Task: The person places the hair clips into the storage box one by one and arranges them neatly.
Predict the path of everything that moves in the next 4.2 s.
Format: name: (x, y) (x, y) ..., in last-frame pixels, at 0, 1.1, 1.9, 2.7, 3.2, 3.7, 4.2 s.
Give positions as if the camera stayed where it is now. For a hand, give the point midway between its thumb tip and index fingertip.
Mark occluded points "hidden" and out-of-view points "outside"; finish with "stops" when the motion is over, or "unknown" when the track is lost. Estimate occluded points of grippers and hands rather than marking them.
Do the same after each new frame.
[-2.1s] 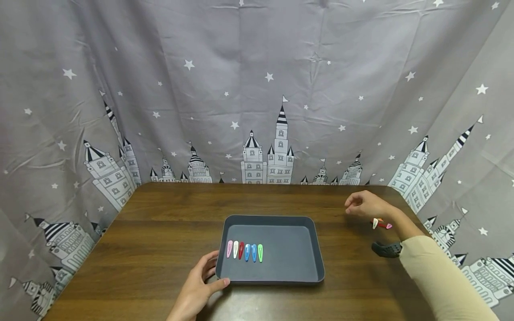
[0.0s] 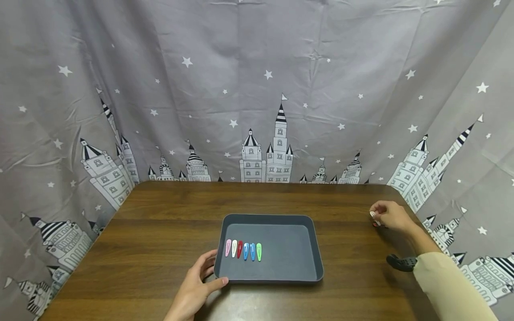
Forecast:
white hair clip: (374, 217) (345, 214) (323, 215) (301, 218) (282, 225) (268, 232) (266, 245)
right hand: (361, 214) (333, 212) (313, 213) (291, 216) (271, 223) (256, 230) (255, 242)

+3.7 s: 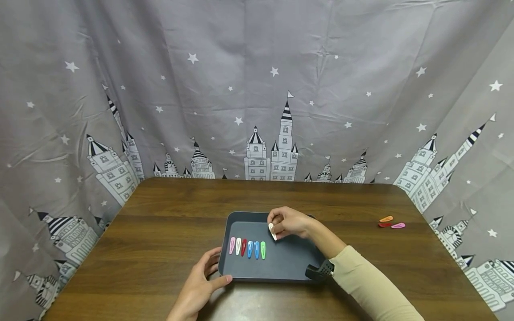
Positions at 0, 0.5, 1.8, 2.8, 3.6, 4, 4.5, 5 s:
white hair clip: (272, 231) (270, 244) (270, 250) stops
right hand: (260, 229) (260, 240) (262, 244) (289, 224) (313, 215) (325, 213) (345, 210) (365, 218)

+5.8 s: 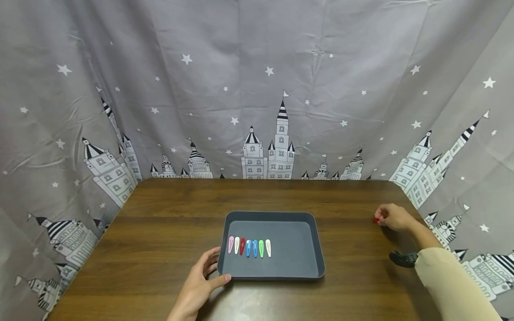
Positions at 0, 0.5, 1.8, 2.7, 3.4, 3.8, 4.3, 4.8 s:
red hair clip: (377, 219) (372, 219) (329, 216) (299, 224) (280, 239) (274, 245) stops
right hand: (368, 221) (362, 219) (317, 213) (287, 222) (270, 234) (265, 239) stops

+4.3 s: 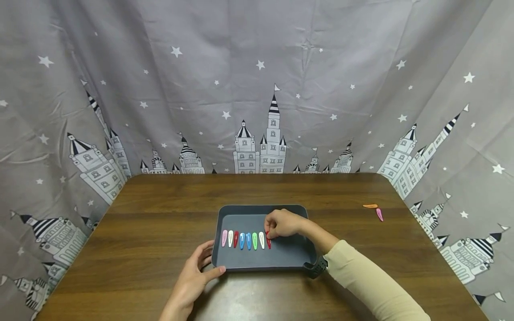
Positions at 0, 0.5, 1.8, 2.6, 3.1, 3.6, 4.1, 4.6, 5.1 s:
right hand: (259, 235) (259, 234) (296, 212) (323, 206) (341, 206) (357, 205) (368, 209) stops

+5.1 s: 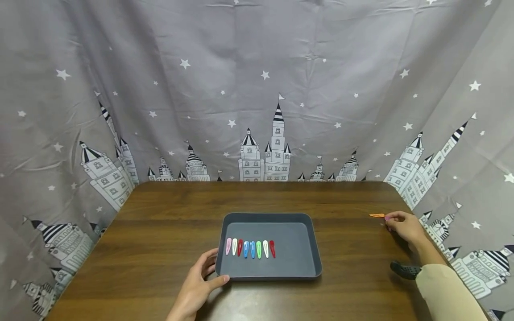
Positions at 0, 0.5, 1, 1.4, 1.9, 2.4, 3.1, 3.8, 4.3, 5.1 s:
pink hair clip: (387, 219) (380, 216) (367, 212) (352, 210) (332, 209) (315, 211) (290, 222) (280, 247) stops
right hand: (374, 220) (365, 212) (356, 209) (342, 206) (321, 204) (304, 209) (279, 219) (270, 242) (270, 244) (275, 235)

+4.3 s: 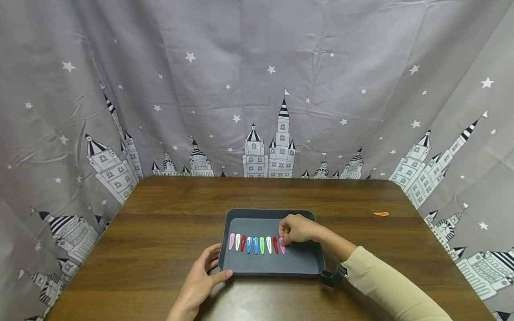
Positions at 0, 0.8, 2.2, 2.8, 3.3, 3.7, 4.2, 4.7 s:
right hand: (273, 240) (279, 232) (319, 209) (338, 203) (356, 201) (371, 204) (377, 212) (376, 215)

